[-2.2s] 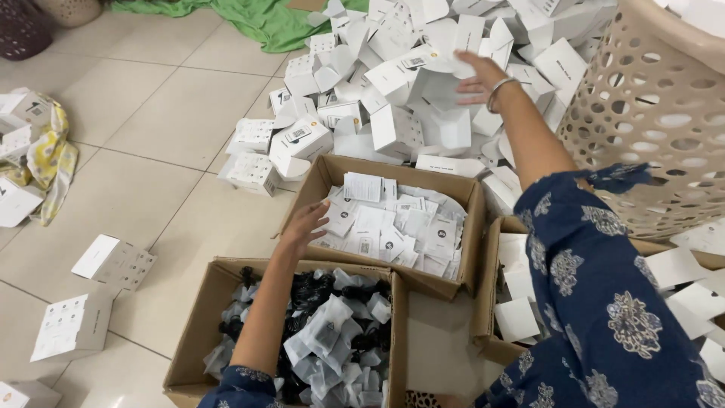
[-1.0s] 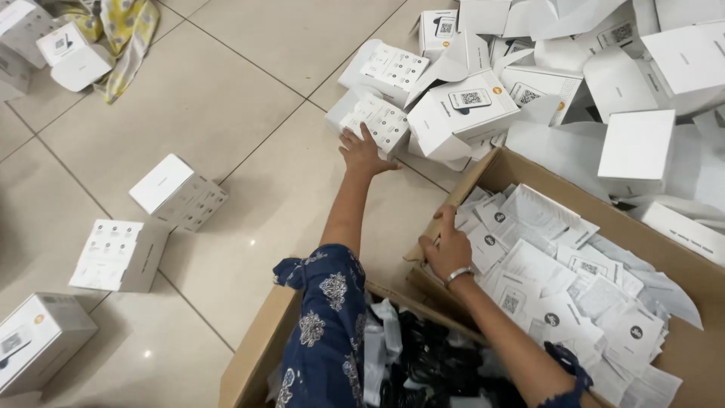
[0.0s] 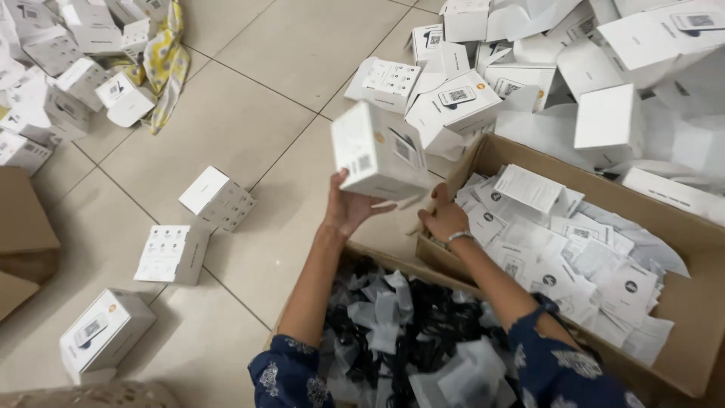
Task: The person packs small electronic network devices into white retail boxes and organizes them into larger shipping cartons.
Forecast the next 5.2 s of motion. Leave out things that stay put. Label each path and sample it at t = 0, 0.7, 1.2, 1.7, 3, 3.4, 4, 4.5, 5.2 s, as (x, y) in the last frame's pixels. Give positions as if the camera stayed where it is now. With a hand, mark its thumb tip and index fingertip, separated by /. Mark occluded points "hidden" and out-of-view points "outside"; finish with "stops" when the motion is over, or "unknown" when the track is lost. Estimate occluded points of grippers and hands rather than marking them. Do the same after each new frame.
white retail box: (379, 151) (586, 196) (610, 226) (529, 246) hidden hidden hidden hidden hidden
white retail box: (216, 198) (216, 198) (216, 198) (216, 198) (216, 198) (225, 192) (257, 220) (394, 220) (537, 244)
left hand: (332, 172)/(374, 159) (400, 208)/(461, 201) (462, 211)/(499, 218) (425, 214)/(441, 212) (259, 231)/(248, 226) (240, 209)/(195, 181) (266, 235)/(219, 217) (410, 246)/(392, 198) (541, 279)/(521, 219)
right hand: (422, 212)/(439, 187) (626, 187)/(626, 136) (721, 201)/outside (583, 308)/(648, 240) (339, 278)/(308, 266) (330, 284)/(322, 283) (326, 285)/(316, 286) (476, 185)/(441, 199) (567, 200)/(545, 227)

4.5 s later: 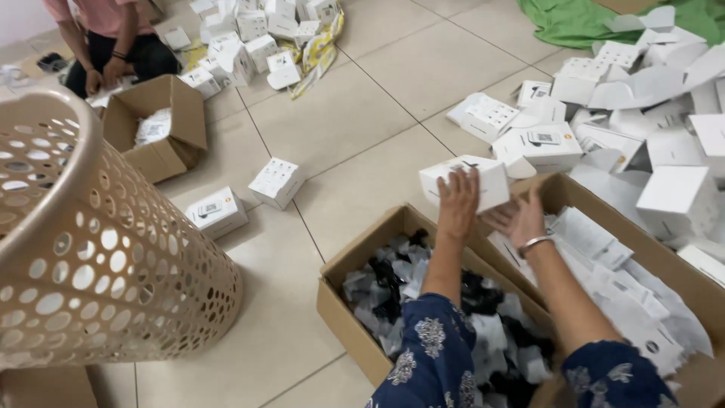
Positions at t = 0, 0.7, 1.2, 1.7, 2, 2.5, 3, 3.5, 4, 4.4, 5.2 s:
white retail box: (464, 185) (574, 252) (585, 245) (554, 241) (549, 224) (547, 234) (523, 198) (539, 206) (619, 240) outside outside
white cardboard insert with hole: hidden hidden hidden hidden hidden (552, 228) (522, 196) (545, 210) outside outside hidden
black cable and wrapped adapter: hidden hidden hidden hidden hidden hidden hidden hidden (611, 238) outside outside
white cardboard inner tray: hidden hidden hidden hidden hidden hidden hidden hidden (615, 257) outside outside
left hand: (468, 210)/(471, 166) (562, 274)/(563, 220) (574, 268)/(564, 219) (555, 197)/(535, 206) (545, 171)/(536, 184) (420, 143)/(441, 145) (495, 165)/(484, 176) (523, 159)/(515, 164) (607, 173)/(585, 175) outside outside
right hand: (537, 181)/(504, 193) (608, 223)/(583, 249) (626, 226)/(573, 243) (648, 223)/(577, 236) (579, 206)/(566, 215) (599, 235)/(592, 231) (556, 222)/(566, 203) (544, 240)/(553, 184) (720, 252)/outside outside outside

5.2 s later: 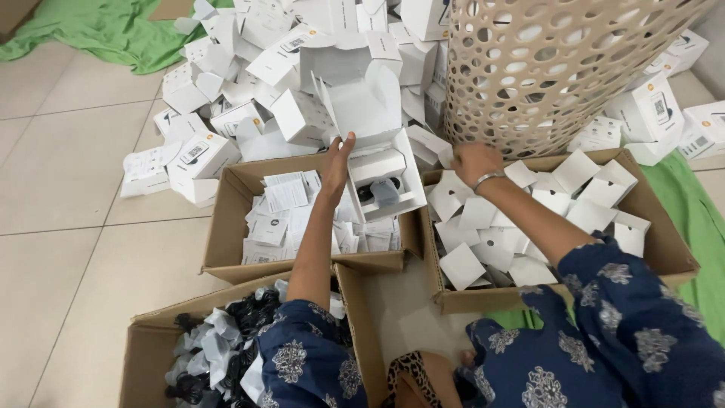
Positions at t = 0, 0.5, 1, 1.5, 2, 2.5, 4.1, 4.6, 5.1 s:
white retail box: (381, 172) (320, 161) (258, 209) (196, 238) (167, 263) (205, 249) (427, 43) (430, 52) (350, 119)
black cable and wrapped adapter: (381, 190) (323, 185) (251, 226) (238, 203) hidden hidden hidden hidden hidden
white cardboard inner tray: (377, 169) (308, 160) (249, 214) (202, 243) (175, 268) (204, 263) hidden hidden hidden
printed paper leaflet: hidden hidden hidden hidden hidden hidden (422, 67) (424, 74) (347, 138)
left hand: (352, 136)/(337, 141) (270, 143)/(264, 151) (206, 199)/(222, 203) (130, 244)/(144, 252) (94, 266)/(108, 267) (140, 232)/(156, 236) (353, 27)/(364, 47) (368, 23)/(363, 45) (295, 85)/(298, 100)
right hand: (445, 161)/(456, 161) (321, 197)/(320, 156) (252, 244)/(263, 223) (230, 199)/(245, 210) (201, 270)/(214, 260) (221, 253)/(202, 241) unknown

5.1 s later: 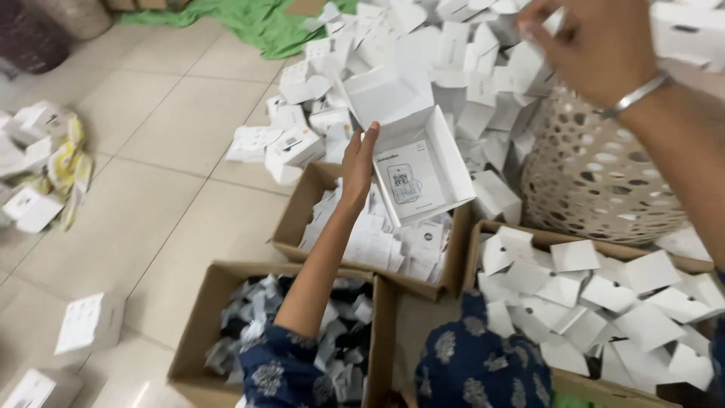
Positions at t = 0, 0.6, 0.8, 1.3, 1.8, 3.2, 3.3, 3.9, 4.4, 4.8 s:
white retail box: (416, 164) (326, 228) (322, 235) (304, 237) (303, 231) (304, 227) (313, 233) (311, 247) (337, 216) (360, 260)
printed paper leaflet: (408, 181) (320, 250) (312, 254) (296, 215) (351, 188) hidden hidden hidden hidden hidden
left hand: (371, 124)/(372, 133) (293, 203)/(302, 206) (293, 210)/(298, 211) (267, 215)/(277, 218) (258, 214)/(271, 222) (250, 203)/(272, 201) (265, 214)/(274, 215) (296, 225)/(289, 244) (317, 201)/(323, 210) (314, 203)/(299, 212)
right hand: (476, 76)/(476, 69) (332, 271)/(301, 219) (322, 279)/(297, 228) (291, 228)/(296, 211) (348, 190)/(364, 175) (322, 192)/(316, 180) (325, 192)/(321, 192) (296, 217)/(317, 224) (334, 197)/(341, 205) (349, 235)/(356, 239)

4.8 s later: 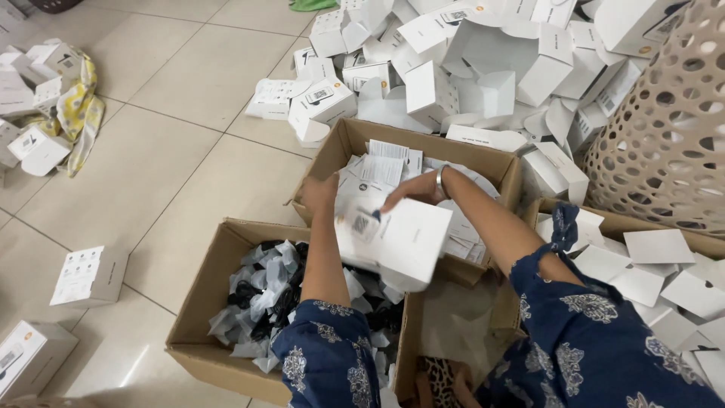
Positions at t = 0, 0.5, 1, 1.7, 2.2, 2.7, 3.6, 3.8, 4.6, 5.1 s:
white retail box: (391, 236) (492, 18) hidden hidden hidden hidden hidden hidden hidden hidden
white retail box: (32, 358) (32, 358) (32, 358) (32, 358) (32, 358) (32, 358) outside (48, 397) (196, 257) (184, 292)
left hand: (342, 173)/(323, 181) (337, 162)/(334, 172) (372, 210)/(360, 203) (319, 230)/(309, 226) (158, 302)/(154, 298) (151, 319)/(112, 314) (45, 382)/(38, 393) (84, 372)/(56, 385) (247, 261)/(227, 244) (224, 304)/(200, 283)
right hand: (383, 207)/(387, 214) (543, 34)/(517, 51) (436, 161)/(446, 160) (347, 242)/(342, 233) (226, 291)/(203, 277) (213, 305)/(205, 293) (185, 355)/(206, 320) (192, 358)/(215, 325) (203, 316)/(203, 294) (201, 309)/(210, 286)

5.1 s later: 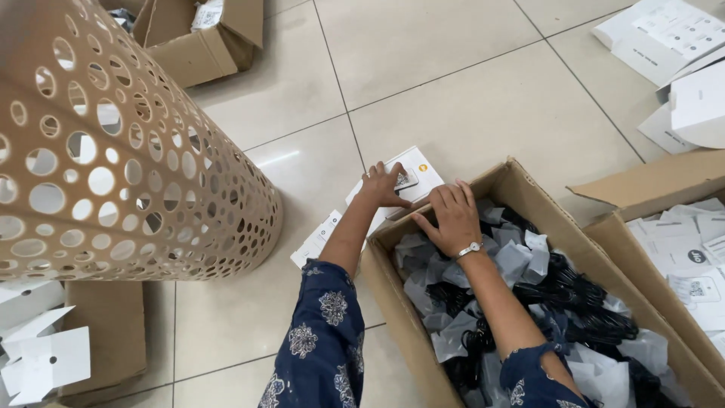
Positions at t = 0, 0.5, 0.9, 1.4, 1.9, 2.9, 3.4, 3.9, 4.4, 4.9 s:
white retail box: (402, 181) (393, 182) (393, 182) (393, 182) (393, 182) (385, 158) (561, 146) outside outside outside
beige perforated laundry basket: (119, 159) (126, 163) (109, 193) (88, 265) (74, 402) (188, 337) (188, 337) hidden hidden hidden
left hand: (410, 208)/(403, 172) (259, 191)/(252, 150) (247, 192)/(240, 184) (256, 243)/(247, 240) (282, 283)/(266, 278) (405, 182)/(373, 142) (547, 169)/(490, 112) (658, 321)/outside outside outside
right hand: (411, 214)/(432, 198) (405, 210)/(429, 197) (403, 210)/(426, 198) (411, 206)/(431, 190) (420, 202)/(439, 188) (415, 133)/(407, 111) (605, 149)/(615, 148) outside/(696, 276) outside outside

